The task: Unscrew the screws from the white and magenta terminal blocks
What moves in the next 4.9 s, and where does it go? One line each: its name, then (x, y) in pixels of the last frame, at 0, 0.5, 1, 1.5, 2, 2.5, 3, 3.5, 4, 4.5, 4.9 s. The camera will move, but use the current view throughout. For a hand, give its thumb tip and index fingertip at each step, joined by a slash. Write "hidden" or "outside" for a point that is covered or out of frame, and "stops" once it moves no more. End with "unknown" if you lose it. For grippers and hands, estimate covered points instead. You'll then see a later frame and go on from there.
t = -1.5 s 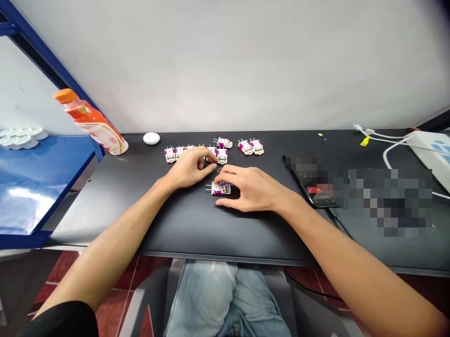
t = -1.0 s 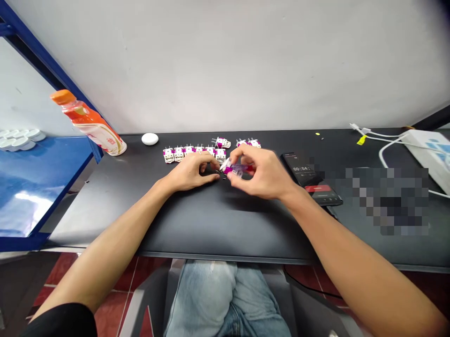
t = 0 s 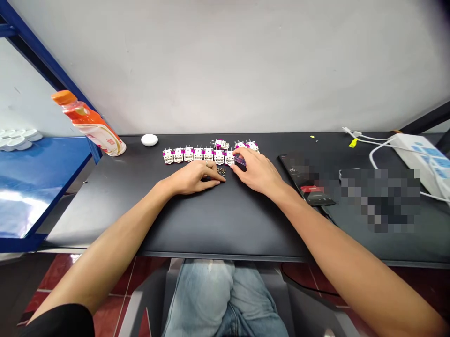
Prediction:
white and magenta terminal block: (241, 146) (245, 157) (232, 180) (221, 197) (220, 196) (220, 195) (220, 194) (219, 191) stops
small purple-handled screwdriver: (240, 160) (250, 158) (238, 177) (237, 159) (228, 172) (226, 177) (229, 174) (228, 171) (226, 168) (225, 171) (224, 172)
left hand: (218, 183)/(226, 184) (218, 182)/(225, 183) (213, 167)/(217, 169) (217, 199)/(216, 185) (219, 204)/(211, 191) (219, 204)/(208, 191) (217, 203)/(212, 189) (216, 200)/(212, 188) stops
right hand: (233, 164)/(231, 157) (239, 159)/(244, 158) (230, 185)/(229, 180) (229, 167)/(225, 158) (220, 181)/(227, 167) (216, 183)/(211, 171) (224, 179)/(216, 164) (224, 175)/(219, 156) (225, 172)/(219, 149) (226, 174)/(215, 161) (223, 176)/(216, 165)

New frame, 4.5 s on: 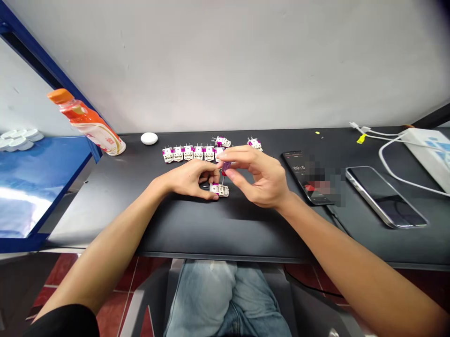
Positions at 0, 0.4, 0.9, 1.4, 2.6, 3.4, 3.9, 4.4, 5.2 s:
right hand: (226, 172)/(215, 160) (224, 175)/(216, 164) (227, 171)/(216, 159) (223, 175)/(217, 164) (227, 171)/(216, 153) (228, 171)/(214, 152) (225, 173)/(216, 161) (231, 168)/(218, 150) (229, 168)/(216, 152)

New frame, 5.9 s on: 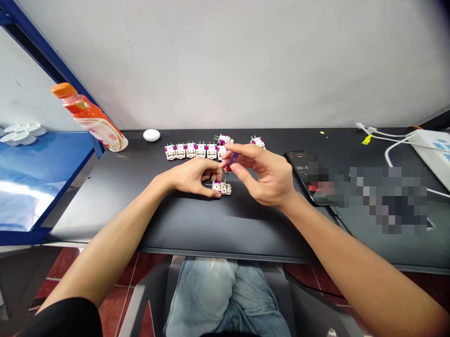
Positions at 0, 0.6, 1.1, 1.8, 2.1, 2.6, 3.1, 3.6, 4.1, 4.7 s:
small purple-handled screwdriver: (231, 165) (231, 166) (231, 164) (231, 165) (230, 166) (237, 160) (236, 161) (245, 154) (244, 155) (231, 171)
left hand: (220, 198)/(216, 184) (220, 197)/(214, 184) (220, 197)/(214, 184) (220, 197)/(214, 183) (220, 197)/(211, 183) (224, 200)/(216, 183) (223, 199)/(214, 184) (222, 173)/(216, 174) (218, 167)/(213, 166) (221, 199)/(213, 184)
right hand: (233, 165)/(221, 147) (228, 170)/(219, 152) (232, 166)/(219, 146) (227, 170)/(216, 146) (224, 175)/(215, 146) (230, 168)/(222, 140) (229, 169)/(221, 145) (237, 160)/(234, 134) (236, 163)/(233, 143) (223, 175)/(218, 161)

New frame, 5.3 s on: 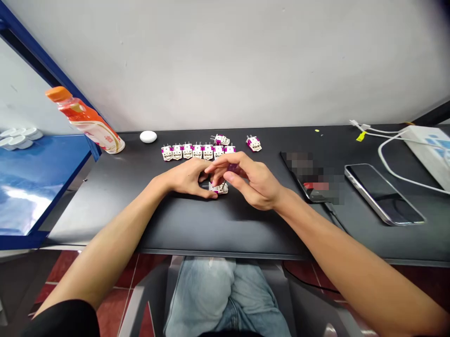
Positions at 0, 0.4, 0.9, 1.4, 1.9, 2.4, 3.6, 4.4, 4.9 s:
small purple-handled screwdriver: (229, 173) (228, 174) (230, 169) (234, 169) (236, 180) (236, 176) (241, 177) (237, 179) (240, 176)
right hand: (224, 177)/(209, 168) (223, 176)/(204, 162) (228, 170)/(209, 140) (227, 169)/(214, 159) (233, 172)/(217, 172) (228, 176)/(219, 170) (228, 167)/(228, 171) (224, 176)/(222, 172) (230, 167)/(225, 168)

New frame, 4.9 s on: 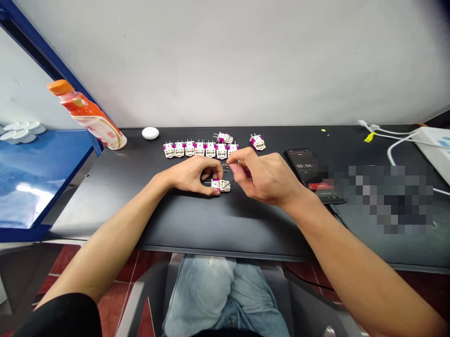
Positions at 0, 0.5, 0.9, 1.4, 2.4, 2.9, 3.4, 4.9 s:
left hand: (217, 195)/(215, 182) (217, 194)/(217, 181) (217, 194)/(217, 181) (216, 194)/(218, 182) (217, 194)/(216, 182) (219, 196)/(219, 181) (219, 196)/(219, 181) (224, 183)/(220, 183)
right hand: (233, 166)/(227, 166) (240, 170)/(227, 169) (238, 166)/(226, 168) (237, 170)/(223, 168) (229, 172)/(224, 167) (238, 167)/(225, 170) (238, 167)/(224, 168) (247, 164)/(232, 164)

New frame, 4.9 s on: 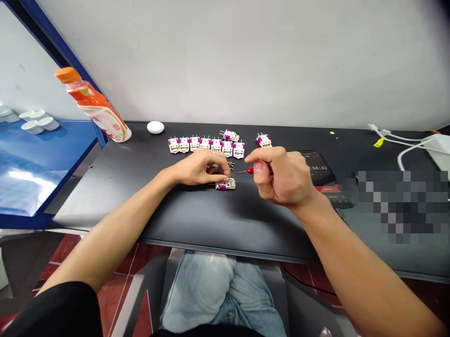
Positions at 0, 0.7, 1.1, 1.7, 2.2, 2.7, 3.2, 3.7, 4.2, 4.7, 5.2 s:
white and magenta terminal block: (226, 184) (225, 183) (244, 156) (251, 150) stops
white and magenta terminal block: (264, 140) (264, 140) (264, 140) (264, 140) (264, 140) (264, 141) (268, 145) (224, 180) (224, 188) stops
small purple-handled screwdriver: (251, 170) (237, 171) (256, 158) (260, 155) (260, 155) hidden hidden hidden (254, 157) (241, 159) (253, 164)
left hand: (230, 181)/(226, 181) (219, 153)/(222, 150) (217, 151)/(218, 151) (219, 152)/(217, 157) (219, 153)/(217, 156) (219, 152)/(218, 155) (218, 152)/(217, 155) (226, 152)/(224, 157) (224, 194)/(226, 180) stops
right hand: (257, 162)/(242, 162) (226, 181)/(224, 170) (242, 161)/(247, 155) (252, 156)/(254, 149) (253, 159)/(250, 151) (264, 148)/(265, 136) (261, 149)/(269, 146) (234, 179)/(237, 176) (245, 153)/(244, 146) (240, 154)/(242, 147) (246, 158)/(243, 161)

